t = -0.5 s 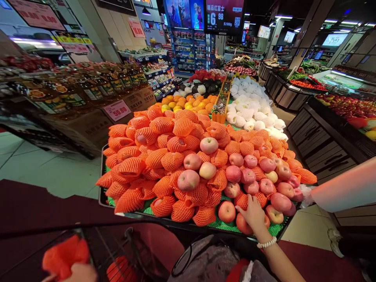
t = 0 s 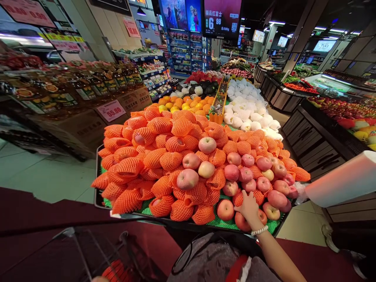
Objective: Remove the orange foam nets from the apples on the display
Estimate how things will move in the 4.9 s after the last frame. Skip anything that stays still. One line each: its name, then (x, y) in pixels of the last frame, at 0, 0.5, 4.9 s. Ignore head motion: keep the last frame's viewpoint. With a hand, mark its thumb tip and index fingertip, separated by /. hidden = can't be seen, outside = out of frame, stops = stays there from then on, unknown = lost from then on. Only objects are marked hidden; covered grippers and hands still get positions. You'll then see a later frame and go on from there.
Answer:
red apple: (240, 200) (242, 205) (248, 223)
right hand: (237, 207)/(243, 191) (237, 212)/(248, 203) (251, 204)/(256, 196)

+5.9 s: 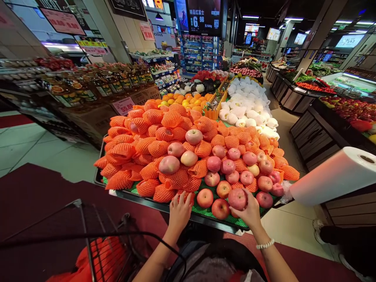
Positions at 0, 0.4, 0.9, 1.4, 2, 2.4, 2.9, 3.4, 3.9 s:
pink-red apple: (237, 198) (212, 197) stops
pink-red apple: (247, 178) (247, 178) (247, 178) (246, 177) (232, 200) stops
left hand: (189, 202)/(191, 194) (215, 206)/(213, 187) (213, 208)/(215, 188) (188, 201)/(189, 188) (191, 196)/(194, 185) (191, 198)/(194, 187) (184, 201)/(187, 191) (184, 200)/(187, 192) (192, 200)/(196, 192)
right hand: (232, 205)/(242, 189) (215, 208)/(213, 189) (248, 186)/(250, 182) (241, 180)/(248, 171) (227, 211)/(231, 191) (252, 187)/(246, 180) (248, 185)/(246, 176) (248, 188)/(254, 175) (243, 187)/(254, 176)

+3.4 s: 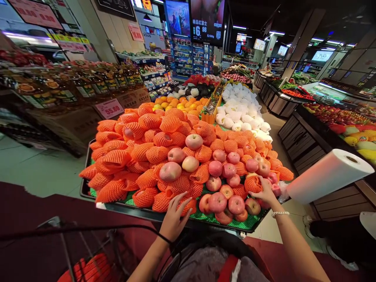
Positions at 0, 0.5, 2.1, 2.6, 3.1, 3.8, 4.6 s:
red apple: (253, 184) (254, 186) (221, 211) (267, 194) (231, 203) (182, 213) (186, 214)
orange foam net: (253, 184) (253, 186) (214, 202) hidden hidden hidden hidden
left hand: (189, 207)/(192, 198) (198, 207)/(201, 198) (203, 196)/(204, 205) unknown
right hand: (250, 191)/(254, 178) (247, 190)/(256, 178) (210, 225)/(221, 198) (260, 197)/(270, 188) (229, 213)/(230, 192) (251, 187)/(250, 180) (250, 186)/(245, 185)

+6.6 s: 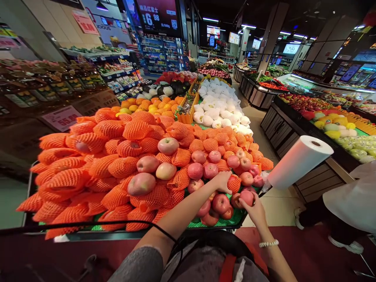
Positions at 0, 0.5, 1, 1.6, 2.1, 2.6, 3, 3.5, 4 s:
red apple: (247, 197) (236, 189) (235, 187) hidden hidden hidden (233, 188) (232, 191) (233, 187)
deep red apple: (234, 183) (233, 172) (200, 210) (168, 225) (162, 228) (159, 229) (161, 227) (164, 224) (170, 223)
orange foam net: (234, 183) (233, 172) (200, 210) (168, 225) (162, 228) (159, 229) (161, 227) (164, 224) (170, 223)
left hand: (231, 194)/(232, 178) (234, 181)/(227, 167) (199, 220)/(192, 198) (170, 232)/(155, 216) (166, 235)/(149, 220) (165, 236)/(145, 222) (166, 235)/(147, 222) (169, 230)/(152, 217) (173, 230)/(160, 214)
right hand: (240, 200)/(247, 193) (237, 194)/(235, 182) (236, 194)/(235, 180) (226, 198)/(222, 188) (222, 197)/(225, 187) (223, 198)/(223, 185) (224, 194)/(226, 184) (230, 194)/(233, 183) (231, 193)/(236, 182)

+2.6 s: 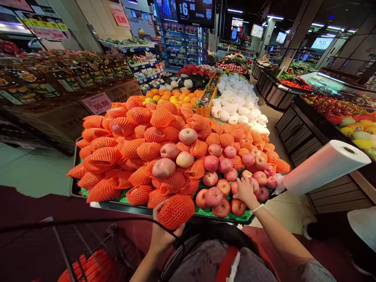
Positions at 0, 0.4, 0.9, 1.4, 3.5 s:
deep red apple: (176, 211) (178, 210) (182, 207) (187, 208) (198, 242)
orange foam net: (176, 211) (178, 210) (182, 207) (187, 208) outside
left hand: (182, 218)/(165, 203) (183, 217)/(167, 203) (187, 214)/(172, 200) (190, 215)/(179, 198) outside
right hand: (235, 193)/(236, 182) (236, 190)/(239, 180) (242, 191)/(246, 180) (244, 189)/(250, 180) (209, 234)/(196, 228)

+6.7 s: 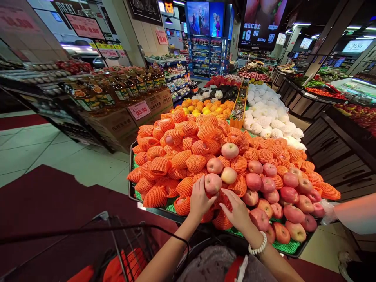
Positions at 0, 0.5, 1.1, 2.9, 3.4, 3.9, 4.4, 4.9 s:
large pink apple: (213, 183) (259, 207) (284, 220) stops
red-yellow apple: (218, 196) (218, 196) (219, 198) (228, 203) (237, 206) (234, 214) (247, 215) (243, 224)
orange foam net: (218, 196) (218, 196) (219, 198) hidden (79, 278) hidden hidden hidden
left hand: (215, 191)/(205, 176) (241, 212)/(247, 197) (222, 193)/(223, 183) unknown
right hand: (222, 203)/(219, 190) (250, 212)/(266, 201) (275, 221)/(296, 219) (222, 213)/(230, 188) (243, 195)/(231, 193) (233, 224)/(238, 203) (239, 222)/(249, 203) (240, 234)/(244, 212)

